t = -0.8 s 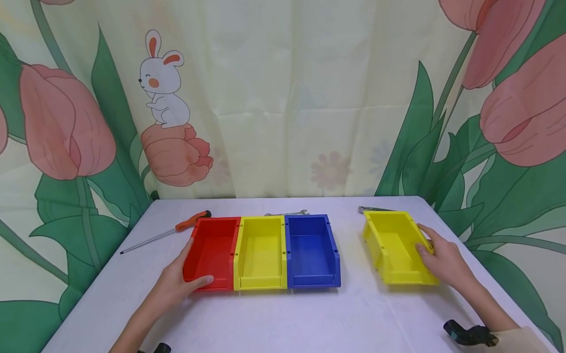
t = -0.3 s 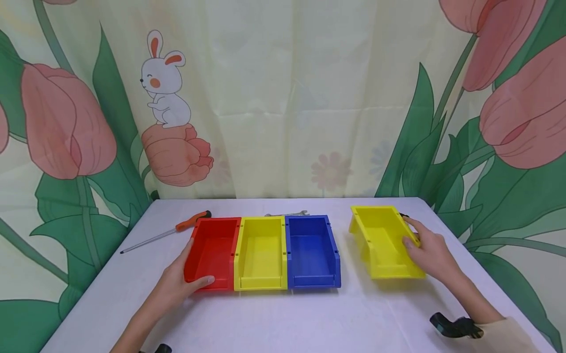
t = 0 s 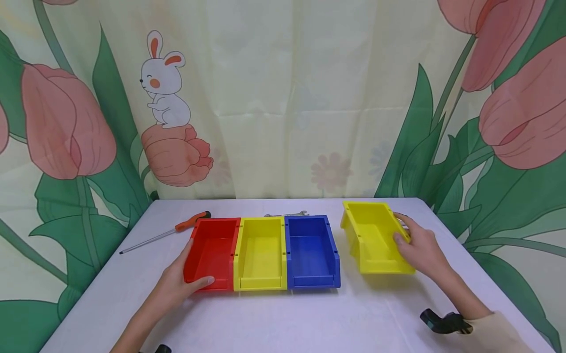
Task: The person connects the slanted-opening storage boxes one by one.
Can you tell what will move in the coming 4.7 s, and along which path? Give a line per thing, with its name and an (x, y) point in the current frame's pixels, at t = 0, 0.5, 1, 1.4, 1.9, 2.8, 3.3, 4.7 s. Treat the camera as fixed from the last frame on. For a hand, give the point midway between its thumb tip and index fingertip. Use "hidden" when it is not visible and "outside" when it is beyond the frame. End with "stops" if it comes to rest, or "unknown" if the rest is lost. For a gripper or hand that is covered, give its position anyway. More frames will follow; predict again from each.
yellow slanted-opening storage box: (377, 237) (368, 235) (364, 236) (363, 237) (362, 238) (362, 239) (362, 241) (360, 245)
right hand: (399, 226) (391, 223) (387, 223) (386, 223) (386, 225) (384, 228) (383, 228) (380, 234)

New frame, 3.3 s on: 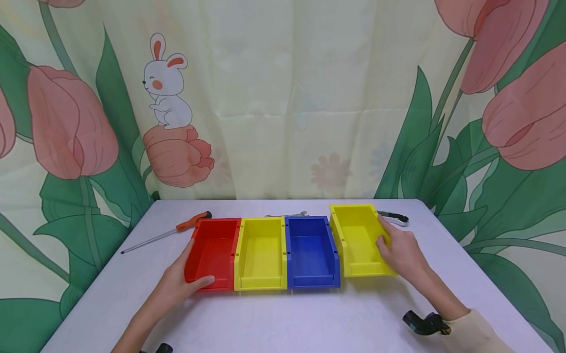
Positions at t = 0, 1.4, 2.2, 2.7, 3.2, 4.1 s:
right hand: (383, 229) (380, 235) (381, 234) (375, 228) (339, 227) (334, 231)

